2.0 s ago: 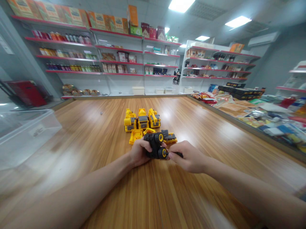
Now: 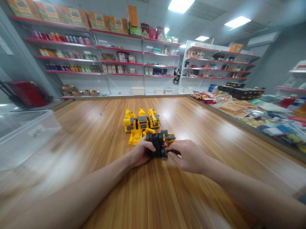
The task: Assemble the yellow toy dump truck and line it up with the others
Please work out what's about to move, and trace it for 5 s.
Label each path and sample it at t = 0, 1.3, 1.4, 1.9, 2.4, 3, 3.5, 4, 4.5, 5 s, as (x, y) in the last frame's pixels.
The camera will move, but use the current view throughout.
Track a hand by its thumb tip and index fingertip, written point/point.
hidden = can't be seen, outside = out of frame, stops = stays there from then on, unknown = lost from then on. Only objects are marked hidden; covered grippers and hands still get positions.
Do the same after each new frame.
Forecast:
black toy truck chassis with wheels: (157, 146) (157, 147) (157, 147) (157, 147) (157, 147) (157, 148) (157, 148) (157, 165) (150, 180) (155, 177)
small black screwdriver: (174, 152) (174, 153) (175, 154) (175, 154) (174, 154) (177, 162) (178, 159) (186, 170) (175, 155) (175, 157)
left hand: (154, 151)/(162, 141) (154, 153)/(163, 144) (154, 153)/(163, 143) (154, 153)/(164, 144) (154, 154)/(164, 145) (154, 153)/(163, 145) (154, 153)/(163, 144) (163, 149)/(166, 148) (166, 150)/(166, 157) (163, 147)/(158, 158)
right hand: (172, 153)/(172, 156) (170, 154)/(174, 161) (170, 155)/(172, 158) (171, 155)/(172, 158) (171, 156)/(174, 161) (168, 158)/(171, 165) (169, 157)/(169, 164) (175, 173)/(179, 183) (167, 165)/(170, 165) (171, 164)/(169, 165)

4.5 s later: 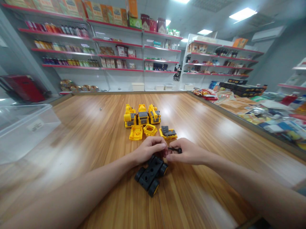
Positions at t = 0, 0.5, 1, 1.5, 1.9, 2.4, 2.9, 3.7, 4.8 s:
black toy truck chassis with wheels: (151, 174) (157, 169) (161, 167) stops
small black screwdriver: (176, 150) (176, 152) (175, 153) (176, 152) (175, 145) (179, 135) (181, 135) (183, 134) hidden
yellow toy truck cab: (150, 130) (150, 130) (150, 130) (151, 128) (152, 129) (154, 130) (149, 124) (156, 138) (161, 135)
left hand: (167, 145)/(167, 152) (164, 142)/(159, 153) (159, 138)/(155, 149) (153, 135)/(154, 133) (153, 137)/(152, 130) (154, 134)/(152, 134) (149, 127)/(146, 128) (161, 136)/(165, 135) (165, 141)/(165, 129)
right hand: (168, 160)/(171, 160) (172, 159)/(170, 160) (172, 163)/(169, 158) (174, 161)/(167, 155) (171, 148)/(167, 143) (175, 136)/(173, 135) (175, 135)/(172, 133) (172, 134)/(174, 139) unknown

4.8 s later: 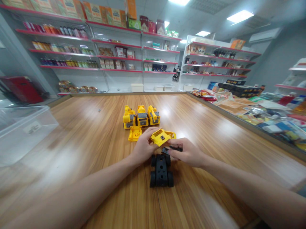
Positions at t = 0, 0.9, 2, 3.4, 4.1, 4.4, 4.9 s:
small black screwdriver: hidden (173, 149) (178, 144) (172, 135) stops
yellow toy truck cab: (160, 137) (155, 133) (164, 146) (151, 132) (157, 137) (158, 139) (158, 140)
small gray plastic plate: (165, 151) (166, 150) (168, 147) (151, 130) (158, 136) (159, 138) (159, 139)
left hand: (165, 143)/(164, 131) (160, 137)/(156, 128) (157, 149)/(170, 139) (157, 138)/(153, 132) (161, 145)/(159, 138) (161, 146)/(159, 139) (160, 147)/(160, 140)

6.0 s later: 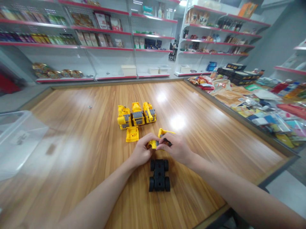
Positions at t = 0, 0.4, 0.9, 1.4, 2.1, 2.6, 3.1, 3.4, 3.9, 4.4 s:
small black screwdriver: (167, 142) (173, 141) (191, 130) (182, 139) (173, 138) (171, 135) (204, 132) (188, 130) (170, 141) (168, 141)
yellow toy truck cab: (153, 144) (156, 144) (155, 140) (154, 143) (151, 138) (153, 140) (154, 141) stops
small gray plastic plate: (157, 144) (158, 143) (156, 139) (155, 142) (152, 138) (155, 139) (156, 140) (156, 141) stops
left hand: (157, 147)/(160, 144) (158, 147)/(160, 142) (158, 144)/(158, 139) (155, 145)/(156, 141) (155, 142)/(154, 137) (156, 145)/(157, 139) (157, 144)/(157, 140) (157, 145)/(157, 140) (157, 148)/(160, 142) (159, 147)/(160, 143)
right hand: (156, 148)/(161, 144) (168, 140)/(166, 141) (187, 134)/(190, 137) (178, 146)/(179, 144) (165, 143)/(166, 142) (165, 134)/(164, 137) (198, 139)/(203, 137) (184, 136)/(186, 136) (160, 144)/(163, 144) (160, 145)/(162, 145)

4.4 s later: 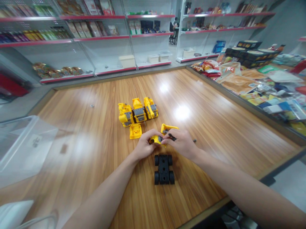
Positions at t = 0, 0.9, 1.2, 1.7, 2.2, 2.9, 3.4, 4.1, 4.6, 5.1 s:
yellow toy truck cab: (157, 140) (157, 139) (157, 139) (157, 138) (159, 139) (159, 140) (160, 141) (159, 140) (162, 140) (164, 139)
left hand: (162, 143)/(163, 139) (155, 143)/(163, 137) (157, 142)/(163, 137) (159, 140)/(161, 135) (153, 142)/(163, 136) (153, 143)/(163, 137) (153, 143)/(164, 137) (153, 143)/(164, 137) (156, 145)/(165, 136) (158, 144)/(165, 136)
right hand: (163, 141)/(165, 141) (163, 140)/(164, 139) (161, 140)/(166, 139) (167, 139)/(166, 140) stops

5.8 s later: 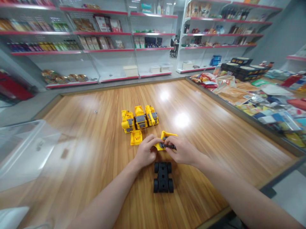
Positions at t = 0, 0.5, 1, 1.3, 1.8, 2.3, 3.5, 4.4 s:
small black screwdriver: (170, 146) (171, 147) (173, 144) (169, 140) (172, 138) stops
left hand: (153, 150)/(164, 143) (154, 150)/(164, 144) (153, 150)/(163, 142) (151, 148)/(161, 141) (152, 148)/(161, 141) (158, 145)/(162, 140) (156, 148)/(164, 140) (154, 148)/(164, 141)
right hand: (168, 148)/(166, 147) (167, 147)/(168, 150) (173, 147)/(167, 142) (171, 144)/(165, 138) (168, 141)/(169, 137) (173, 140)/(169, 133) (174, 139)/(168, 131) (172, 138)/(168, 131)

